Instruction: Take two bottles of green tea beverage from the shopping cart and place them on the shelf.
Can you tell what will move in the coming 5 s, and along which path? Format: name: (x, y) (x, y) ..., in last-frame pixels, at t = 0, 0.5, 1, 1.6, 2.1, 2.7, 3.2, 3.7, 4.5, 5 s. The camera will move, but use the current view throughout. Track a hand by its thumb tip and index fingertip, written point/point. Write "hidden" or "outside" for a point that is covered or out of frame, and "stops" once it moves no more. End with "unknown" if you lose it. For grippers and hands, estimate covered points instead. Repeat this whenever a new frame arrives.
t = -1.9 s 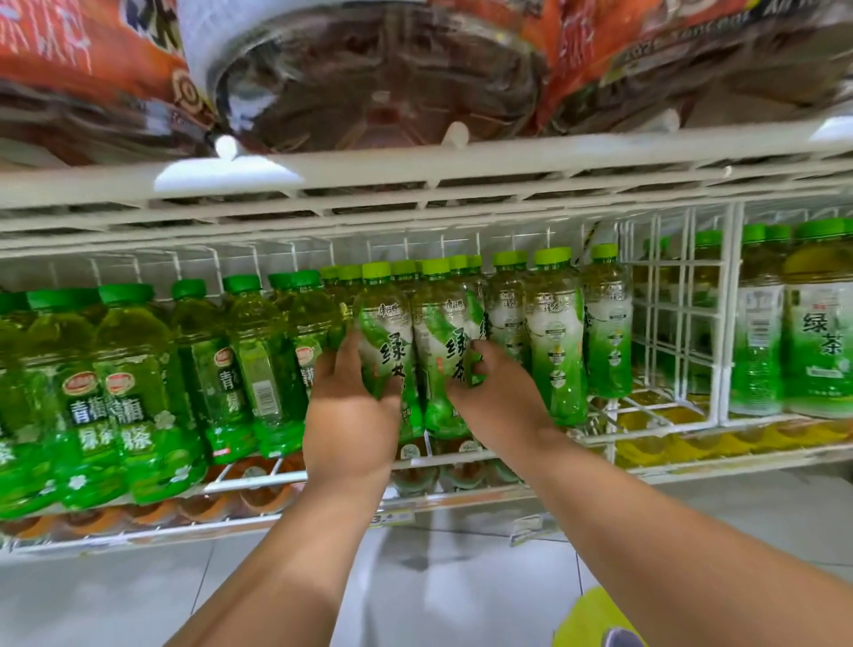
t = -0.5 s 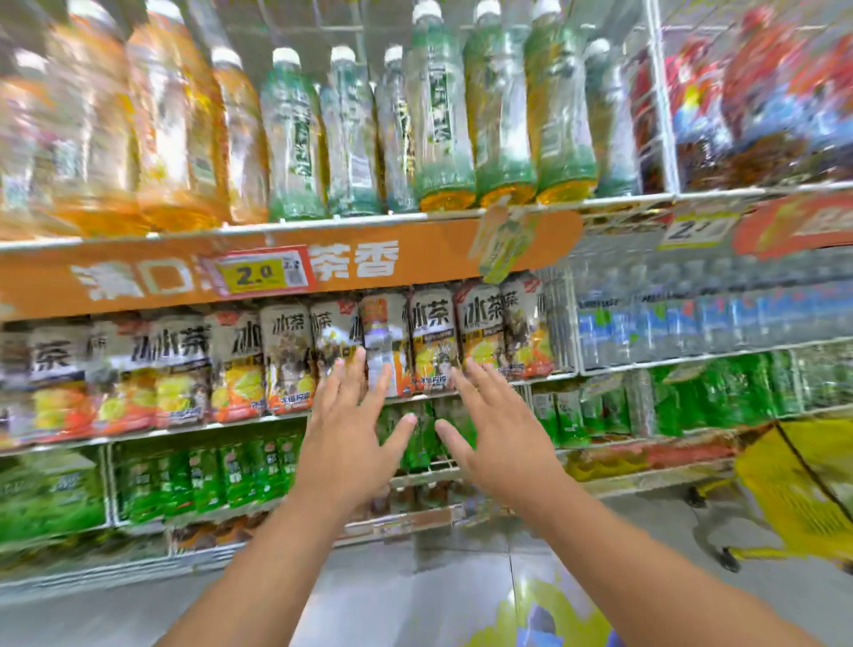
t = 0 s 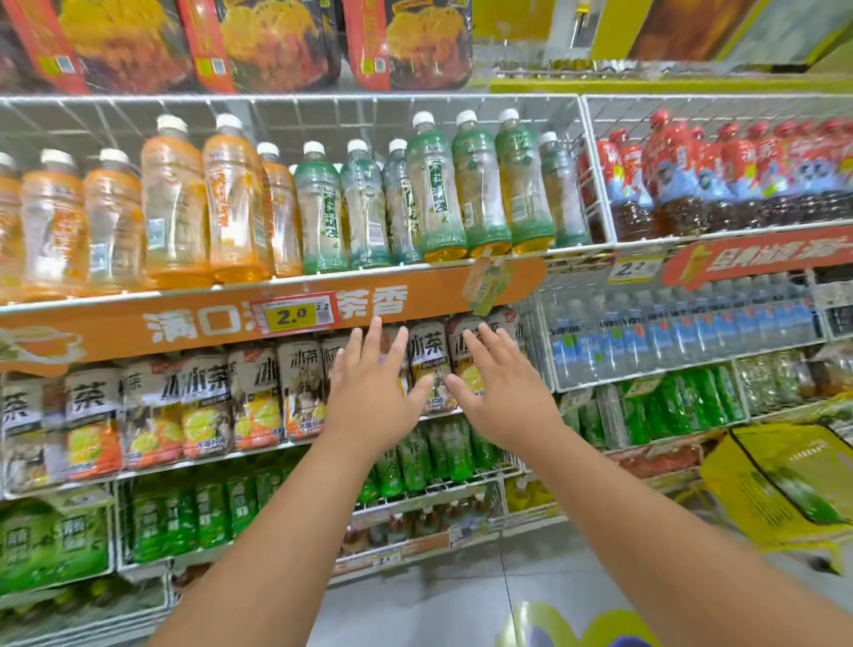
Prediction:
green tea bottle with lime cap: hidden hidden hidden hidden hidden (768, 509) (768, 509) (768, 509) (756, 494) (736, 509)
green tea bottle with lime cap: hidden hidden hidden hidden hidden (796, 500) (796, 500) (796, 500) (789, 494) (772, 505)
left hand: (430, 370)/(403, 322) (469, 351)/(441, 294) (681, 387)/(651, 319) outside outside outside outside outside (784, 488)/(748, 470) (762, 499)/(733, 496)
right hand: (448, 372)/(468, 326) (487, 350)/(512, 304) (722, 397)/(750, 345) outside outside outside outside outside (800, 486)/(795, 476) (787, 505)/(786, 499)

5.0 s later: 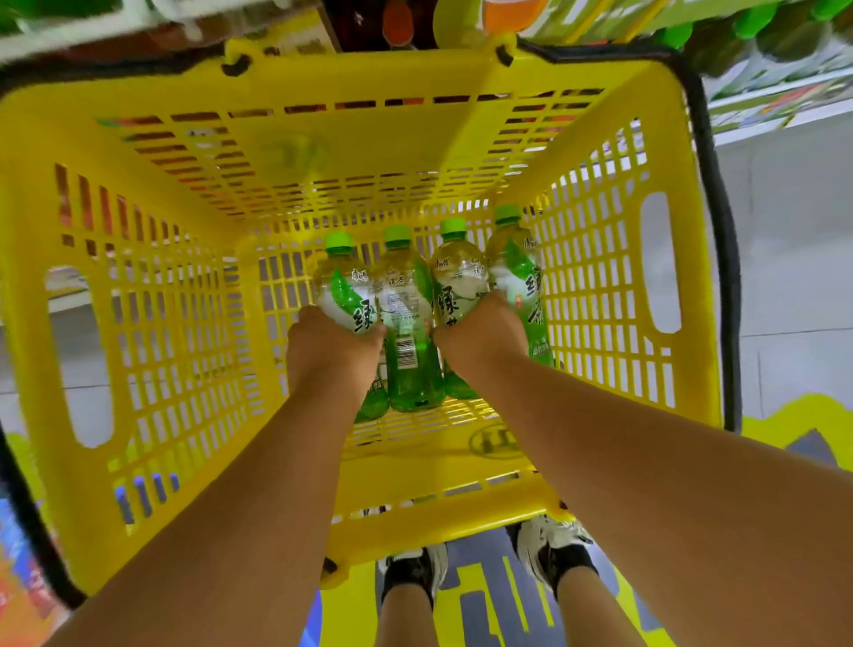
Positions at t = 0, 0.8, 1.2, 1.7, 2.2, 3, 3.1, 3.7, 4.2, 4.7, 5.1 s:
green tea bottle with lime cap: (352, 324) (297, 356) hidden hidden hidden hidden hidden hidden hidden hidden hidden
green tea bottle with lime cap: (462, 307) (635, 313) hidden hidden hidden hidden hidden hidden hidden hidden hidden
left hand: (380, 321)/(320, 308) (373, 352)/(249, 317) unknown
right hand: (447, 333)/(480, 304) (658, 413)/(715, 364) unknown

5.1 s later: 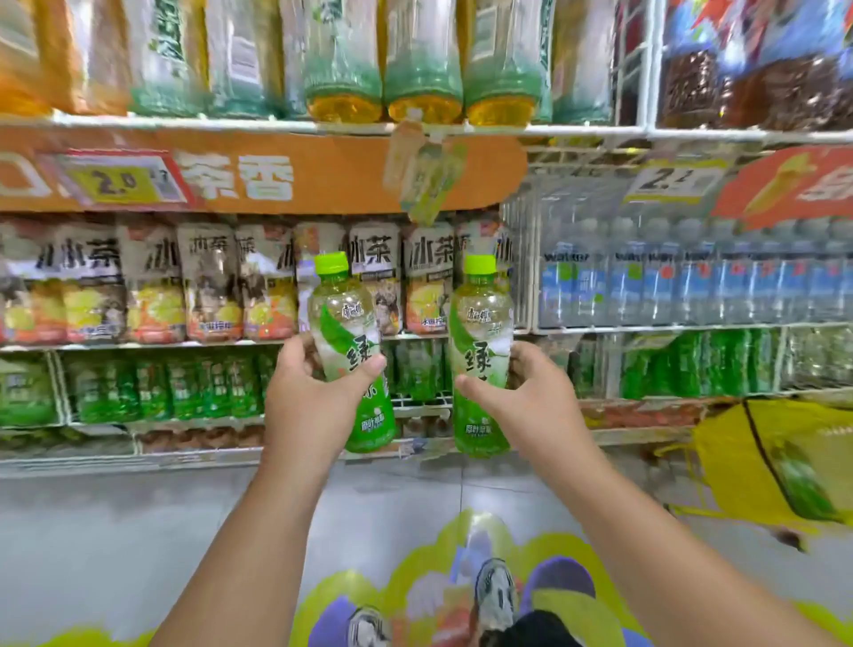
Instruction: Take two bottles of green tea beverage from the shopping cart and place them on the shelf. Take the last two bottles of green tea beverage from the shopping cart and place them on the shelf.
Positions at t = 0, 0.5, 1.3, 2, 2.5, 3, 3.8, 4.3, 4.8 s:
green tea bottle with lime cap: (352, 354) (400, 415) (401, 372) (395, 363) (386, 369) hidden hidden hidden hidden
green tea bottle with lime cap: (480, 356) (466, 424) (456, 375) (447, 362) (450, 369) (450, 369) hidden hidden hidden
left hand: (388, 355)/(345, 337) (419, 423)/(396, 406) (414, 370)/(394, 369) (405, 365)/(381, 348) (411, 395)/(389, 366) (478, 445)/(440, 387) outside outside outside
right hand: (451, 374)/(490, 339) (452, 446)/(467, 434) (446, 382)/(457, 379) (437, 368)/(453, 356) (439, 395)/(447, 360) (516, 452)/(525, 386) outside outside outside

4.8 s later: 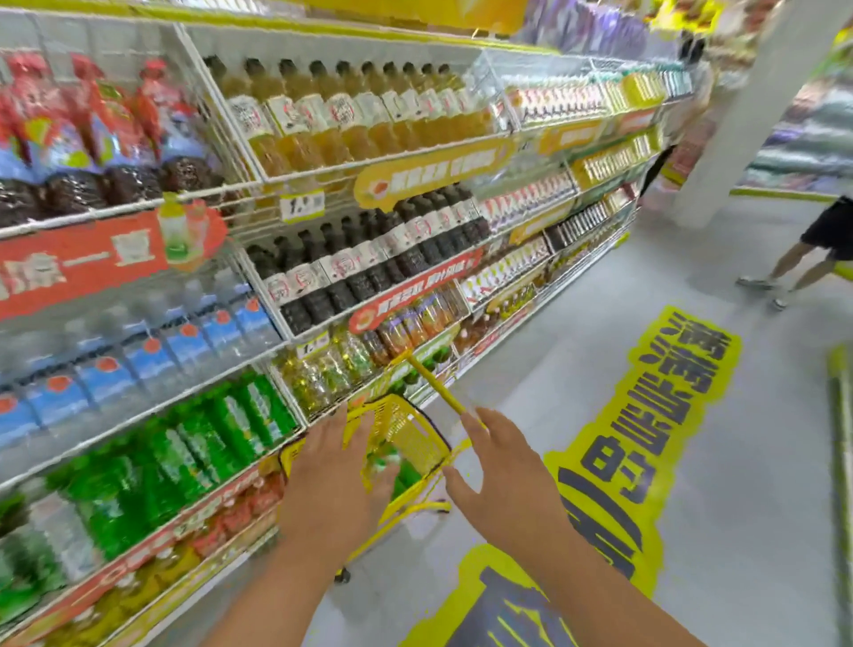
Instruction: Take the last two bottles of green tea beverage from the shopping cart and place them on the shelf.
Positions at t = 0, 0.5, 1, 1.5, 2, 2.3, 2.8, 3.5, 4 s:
green tea bottle with lime cap: hidden (389, 472) (389, 472) (389, 472) (389, 472) (386, 467) (382, 480) (373, 464) (378, 390)
green tea bottle with lime cap: hidden (401, 464) (401, 464) (401, 464) (401, 464) (397, 460) (396, 468) (402, 457) (416, 377)
left hand: (395, 464)/(367, 416) (418, 334)/(397, 302) (409, 306)/(378, 285) (401, 379)/(372, 369) (397, 439)/(371, 435) (390, 457)/(366, 461) (390, 472)/(373, 482) (384, 452)/(372, 463) (390, 378)/(378, 383)
right hand: (445, 473)/(462, 425) (454, 333)/(463, 308) (437, 308)/(430, 285) (412, 380)/(405, 360) (400, 438)/(399, 418) (394, 452)/(397, 440) (392, 461)/(397, 454) (395, 448)/(400, 439) (410, 362)/(416, 358)

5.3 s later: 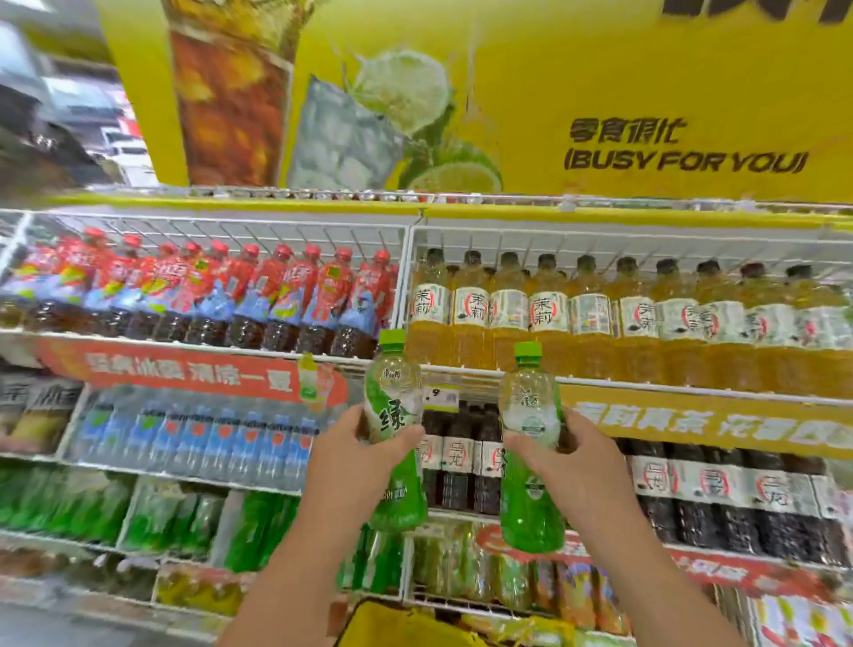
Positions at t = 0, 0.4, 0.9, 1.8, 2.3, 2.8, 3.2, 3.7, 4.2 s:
green tea bottle with lime cap: (396, 431) (141, 592) outside outside outside outside outside outside outside
green tea bottle with lime cap: (530, 447) (389, 487) outside outside outside outside outside (47, 524) (86, 500)
left hand: (419, 427)/(400, 425) (226, 510)/(186, 534) outside outside outside outside outside (42, 519)/(41, 517) (87, 498)/(83, 498)
right hand: (505, 434)/(523, 411) (355, 471)/(372, 441) outside outside outside outside outside (57, 529)/(78, 527) (90, 497)/(122, 499)

